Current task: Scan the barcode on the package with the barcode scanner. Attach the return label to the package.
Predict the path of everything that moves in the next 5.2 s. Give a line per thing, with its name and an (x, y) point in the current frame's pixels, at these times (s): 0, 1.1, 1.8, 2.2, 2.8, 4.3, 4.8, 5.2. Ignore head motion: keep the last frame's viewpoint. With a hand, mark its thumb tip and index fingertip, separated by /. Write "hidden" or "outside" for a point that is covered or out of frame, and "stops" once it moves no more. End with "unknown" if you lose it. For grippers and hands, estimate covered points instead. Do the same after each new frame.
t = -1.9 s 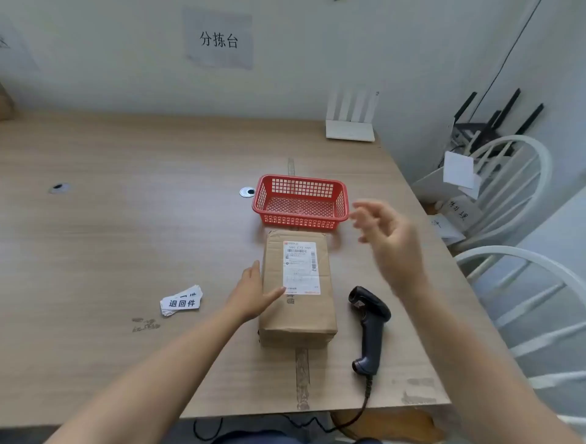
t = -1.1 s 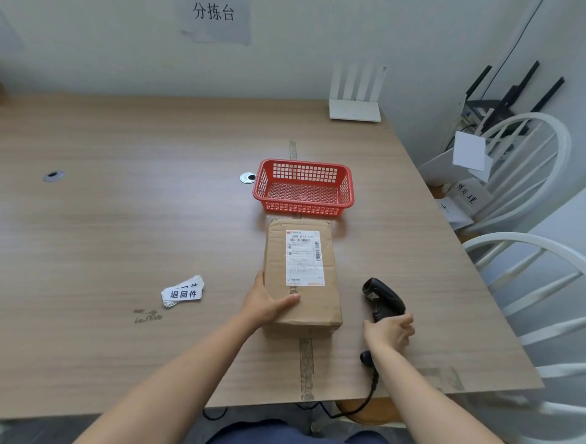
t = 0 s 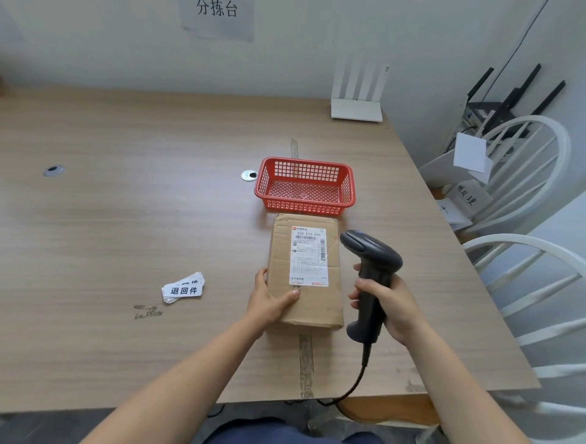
brown cardboard package: (307, 272) (300, 256) (307, 257) (306, 272) (305, 272) (297, 278) stops
black barcode scanner: (373, 280) (349, 281) (354, 280) (359, 280) (380, 293) (366, 288) stops
left hand: (299, 291)/(272, 267) (303, 285)/(272, 252) (308, 285)/(277, 252) (304, 289)/(276, 263) (301, 290)/(272, 263) (170, 312)/(166, 301) (169, 298)/(165, 289) (169, 296)/(167, 288)
right hand: (354, 280)/(352, 269) (329, 277)/(330, 277) (333, 275)/(338, 274) (336, 276)/(342, 271) (362, 285)/(386, 280) (190, 295)/(198, 286) (191, 292)/(209, 282) (198, 289)/(201, 289)

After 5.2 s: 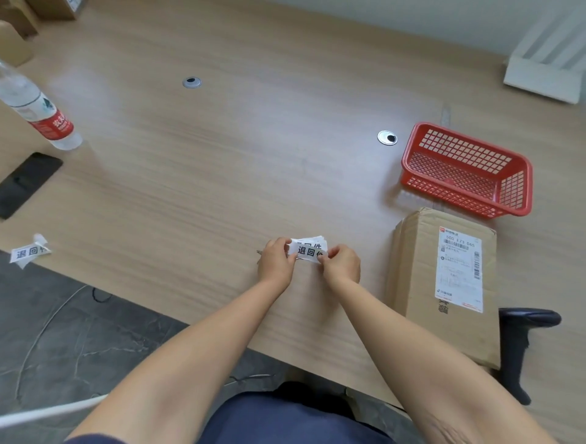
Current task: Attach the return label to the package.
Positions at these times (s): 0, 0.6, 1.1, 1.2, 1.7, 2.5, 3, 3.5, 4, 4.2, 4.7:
white return label: (309, 252) (323, 228) (440, 213) (462, 217) (527, 241) (514, 232) (515, 233) (514, 235) (510, 231) (508, 231) (510, 236)
left hand: (293, 253)/(289, 242) (307, 222)/(305, 219) (412, 207)/(421, 214) (430, 211)/(439, 218) (498, 234)/(504, 241) (509, 234)/(526, 239) (508, 233)/(524, 238) (513, 235)/(527, 241) (510, 230)/(526, 237) (510, 231)/(521, 240) (509, 235)/(518, 244)
right hand: (321, 255)/(325, 256) (339, 233)/(337, 235) (466, 215)/(461, 218) (489, 220)/(488, 224) (525, 237)/(535, 230) (520, 238)/(520, 223) (523, 240)/(523, 222) (521, 240)/(518, 226) (513, 239)/(511, 222) (507, 240)/(508, 227) (516, 241)/(497, 233)

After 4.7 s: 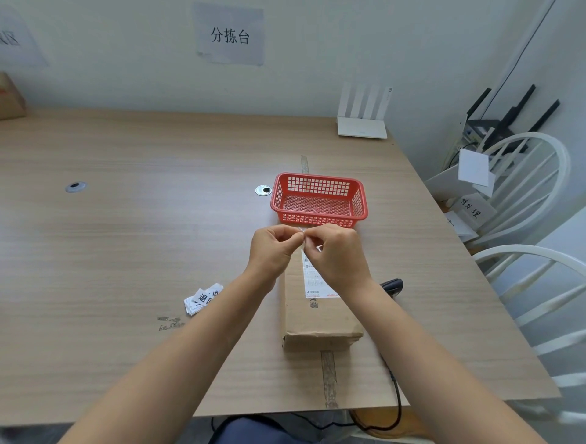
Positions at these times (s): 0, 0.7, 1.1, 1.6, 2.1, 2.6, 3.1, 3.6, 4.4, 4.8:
white return label: (306, 233) (307, 225) (312, 221) (312, 223) (314, 221) (319, 220) (320, 221) (332, 236) (328, 255) (326, 258)
left hand: (305, 232)/(308, 235) (305, 223)/(310, 226) (310, 219)/(317, 221) (311, 222)/(318, 225) (314, 223)/(320, 227) (321, 222)/(326, 224) (320, 217)/(325, 220) (322, 223)/(327, 230) (318, 230)/(321, 237) (315, 235)/(322, 242)
right hand: (305, 234)/(300, 233) (308, 226)/(304, 218) (314, 222)/(311, 212) (315, 223)/(311, 221) (317, 221)/(314, 218) (325, 215)/(319, 221) (322, 211)/(318, 212) (321, 225)/(318, 220) (322, 233)/(323, 226) (323, 236)/(321, 232)

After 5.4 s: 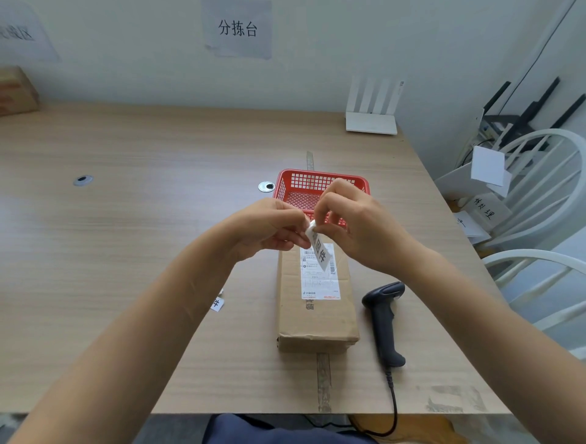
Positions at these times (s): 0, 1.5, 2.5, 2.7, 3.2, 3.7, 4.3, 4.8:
white return label: (319, 248) (324, 257) (330, 237) (325, 232) (309, 218) (299, 211) (304, 225) (316, 237)
scrap of label backing paper: hidden hidden hidden hidden hidden (350, 203) (341, 193) (345, 197)
left hand: (308, 225)/(310, 233) (307, 248)/(310, 255) (309, 228)/(305, 233) (304, 225)/(303, 231) (290, 214)/(291, 218) (284, 215)/(285, 217) (289, 227)/(286, 225) (299, 236)/(300, 238)
right hand: (312, 226)/(317, 221) (313, 248)/(308, 237) (331, 229)/(315, 225) (322, 239)/(312, 227) (332, 225)/(332, 222) (358, 205)/(356, 200) (347, 183)/(339, 178) (327, 234)/(331, 232)

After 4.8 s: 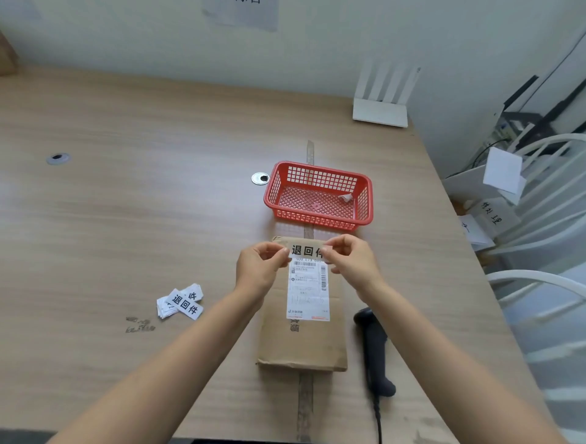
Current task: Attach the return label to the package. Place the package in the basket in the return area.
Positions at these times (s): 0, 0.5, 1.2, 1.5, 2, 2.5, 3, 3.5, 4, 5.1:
brown cardboard package: (304, 303) (304, 303) (304, 303) (304, 303) (304, 303) (304, 303) (387, 362) outside hidden outside
white return label: (308, 251) (304, 246) (304, 251) (304, 251) (305, 250) (309, 250) (433, 292) outside hidden outside
left hand: (288, 248)/(289, 252) (285, 243)/(288, 247) (292, 243)/(286, 249) (293, 245)/(282, 245) (271, 246)/(263, 244) (280, 304)/(274, 288) (351, 357)/(349, 311) outside unknown
right hand: (321, 248)/(325, 248) (315, 238)/(320, 242) (306, 244)/(319, 239) (310, 244)/(325, 237) (343, 253)/(352, 246) (317, 327)/(341, 310) (400, 428)/(448, 412) outside unknown

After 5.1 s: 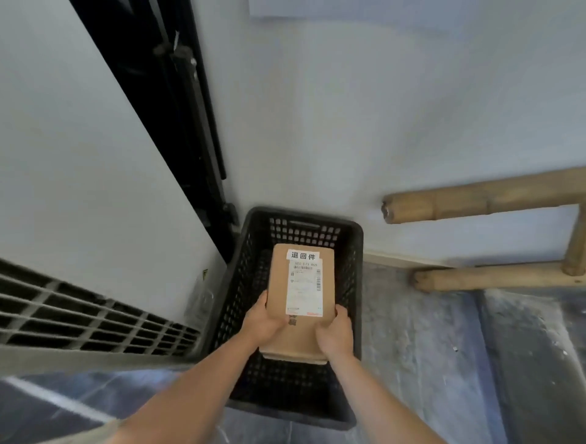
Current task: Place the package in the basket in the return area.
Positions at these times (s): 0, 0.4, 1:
brown cardboard package: (299, 301) (299, 285) (292, 286)
white return label: (303, 255) (304, 252) (292, 258)
left hand: (293, 319)/(278, 292) (295, 298)/(284, 277) (288, 306)/(291, 291)
right hand: (317, 320)/(331, 304) (311, 300)/(322, 291) (307, 319)/(312, 306)

